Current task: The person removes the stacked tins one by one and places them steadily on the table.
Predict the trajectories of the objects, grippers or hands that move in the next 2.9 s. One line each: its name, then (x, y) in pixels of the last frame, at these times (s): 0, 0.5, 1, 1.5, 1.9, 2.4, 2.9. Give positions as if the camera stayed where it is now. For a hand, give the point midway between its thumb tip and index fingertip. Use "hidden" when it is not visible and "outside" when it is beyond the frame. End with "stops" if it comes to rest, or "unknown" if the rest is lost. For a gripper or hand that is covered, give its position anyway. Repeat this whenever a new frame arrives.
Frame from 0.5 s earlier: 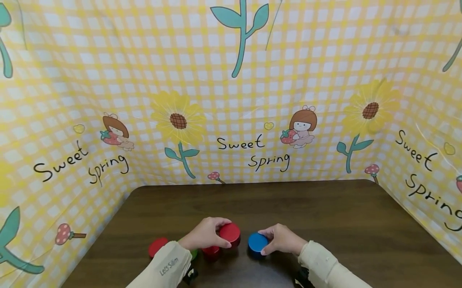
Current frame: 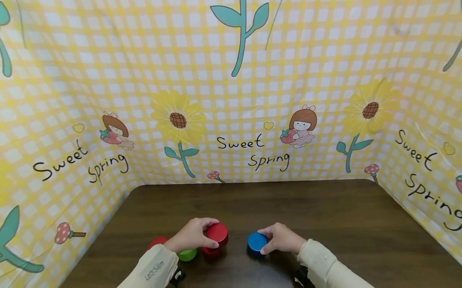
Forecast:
red round tin: (217, 234) (205, 235) (186, 233) (157, 235) (146, 236) (130, 240) (132, 245)
left hand: (212, 232) (201, 232) (181, 231) (154, 232) (141, 232) (125, 235) (127, 240)

